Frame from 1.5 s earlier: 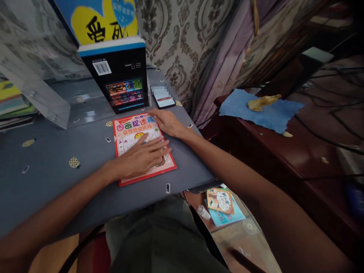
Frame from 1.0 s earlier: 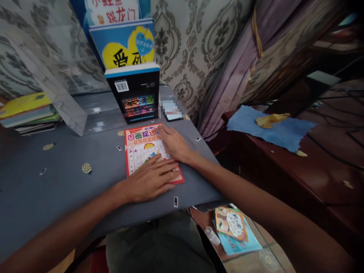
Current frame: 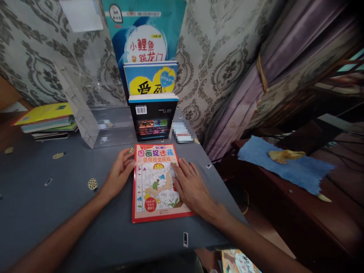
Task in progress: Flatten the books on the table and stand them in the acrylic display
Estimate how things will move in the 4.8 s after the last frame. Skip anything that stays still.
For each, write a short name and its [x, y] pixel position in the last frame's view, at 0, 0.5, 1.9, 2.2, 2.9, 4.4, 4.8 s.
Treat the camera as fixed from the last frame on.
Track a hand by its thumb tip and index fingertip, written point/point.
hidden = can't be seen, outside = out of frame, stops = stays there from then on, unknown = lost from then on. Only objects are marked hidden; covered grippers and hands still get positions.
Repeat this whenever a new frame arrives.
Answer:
red-bordered picture puzzle book: [160, 180] [150, 178] [132, 187] [133, 187] [131, 190] [127, 185] [127, 189]
left hand: [135, 161]/[133, 150] [136, 159]/[138, 156] [165, 170]/[162, 172] [166, 173]/[162, 173] [140, 209]/[152, 183] [148, 225]/[152, 211] [135, 199]/[143, 187]
right hand: [174, 177]/[170, 164] [171, 173]/[174, 151] [177, 155]/[169, 152] [177, 157]/[169, 153] [169, 172]/[163, 170] [149, 223]/[142, 180] [150, 227]/[144, 180]

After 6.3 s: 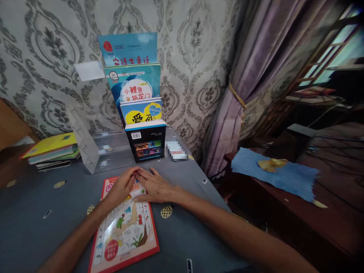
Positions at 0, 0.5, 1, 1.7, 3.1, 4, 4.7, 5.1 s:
red-bordered picture puzzle book: [125, 220] [124, 218] [123, 219] [126, 209] [132, 179] stops
left hand: [134, 176]/[140, 168] [110, 188]/[110, 180] [101, 188]/[99, 181] [107, 192]/[108, 190] [115, 185]/[114, 169] [116, 185]/[115, 169] [113, 195]/[118, 168] [112, 196]/[118, 170]
right hand: [132, 203]/[132, 175] [137, 220]/[139, 184] [149, 260]/[139, 198] [146, 225]/[142, 192] [148, 185]/[147, 182] stops

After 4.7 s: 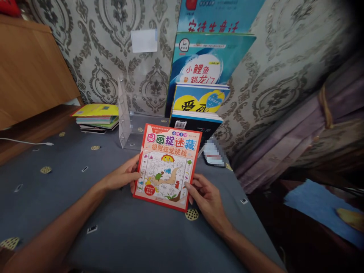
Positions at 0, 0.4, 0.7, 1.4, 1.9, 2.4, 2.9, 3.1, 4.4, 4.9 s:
red-bordered picture puzzle book: [167, 168] [167, 167] [166, 166] [166, 167] [166, 165] [163, 162] [159, 158] [157, 155] [123, 34] [132, 26]
left hand: [144, 177]/[151, 152] [142, 178]/[150, 154] [141, 178]/[150, 153] [144, 175]/[153, 162] [146, 173]/[152, 157] [140, 166]/[141, 148] [133, 167]/[137, 152] [129, 164]/[136, 153] [93, 61]/[96, 54] [108, 55]/[112, 38]
right hand: [185, 181]/[181, 178] [184, 181]/[181, 178] [184, 183]/[181, 180] [185, 180]/[181, 179] [187, 179]/[182, 176] [185, 181]/[180, 176] [185, 169]/[181, 173] [181, 161]/[177, 163] [159, 41]/[152, 39] [166, 25]/[158, 21]

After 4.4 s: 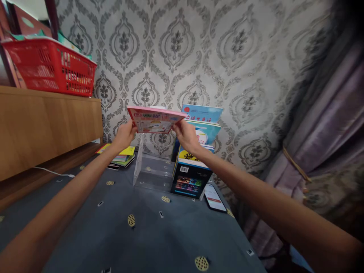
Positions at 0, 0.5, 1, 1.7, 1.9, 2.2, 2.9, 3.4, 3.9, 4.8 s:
red-bordered picture puzzle book: [155, 120] [158, 114] [160, 118] [162, 124] stops
left hand: [136, 128]/[137, 124] [142, 123]/[145, 115] [144, 124]/[146, 121] [147, 126]/[147, 127] [148, 127]/[149, 124] [151, 126]/[151, 123] [150, 124]/[150, 123] [149, 121]/[150, 121] stops
right hand: [174, 126]/[170, 124] [177, 118]/[172, 115] [176, 111]/[174, 105] [186, 107]/[180, 105] [193, 105]/[185, 101] [195, 108]/[188, 104] [197, 109]/[189, 106] [201, 111]/[194, 109] [201, 111]/[194, 108] [190, 108]/[186, 107]

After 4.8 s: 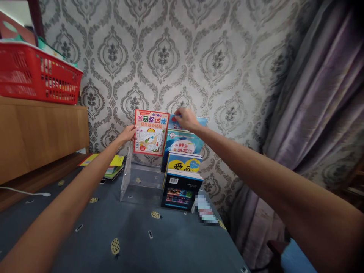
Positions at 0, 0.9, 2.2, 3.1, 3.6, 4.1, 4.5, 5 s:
left hand: [139, 129]/[138, 131] [139, 130]/[138, 131] [137, 130]/[137, 131] [138, 130]/[138, 131] [138, 130]/[138, 132] [137, 132]/[138, 133] [138, 131]/[137, 133] [111, 160]/[112, 161]
right hand: [177, 117]/[174, 117] [175, 117]/[172, 116] [170, 114]/[166, 113] [172, 116]/[168, 113] [172, 116]/[167, 116] [172, 115]/[167, 115] [170, 113]/[167, 111] [135, 235]/[126, 241]

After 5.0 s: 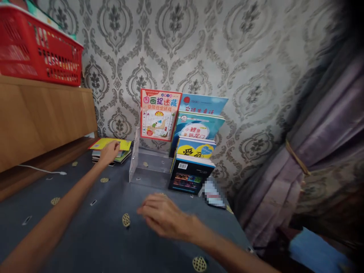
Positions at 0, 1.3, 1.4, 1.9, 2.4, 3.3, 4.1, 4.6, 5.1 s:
thin yellow book: [112, 144] [109, 148] [107, 150] [105, 156] [97, 171] [95, 186] [115, 222] [170, 233] [185, 235]
left hand: [119, 145]/[120, 146] [112, 159]/[115, 156] [110, 161]/[113, 158] [109, 175]/[111, 173] [97, 192]/[100, 192] [89, 179]/[86, 175] [101, 209]/[99, 199] [139, 224]/[146, 214] [155, 220]/[164, 212]
right hand: [145, 215]/[136, 219] [140, 232]/[132, 232] [139, 232]/[131, 232] [139, 232]/[131, 232] [138, 232]/[131, 233] [138, 232]/[130, 232] [138, 239]/[131, 239] [155, 241]/[150, 237] [168, 225]/[168, 207]

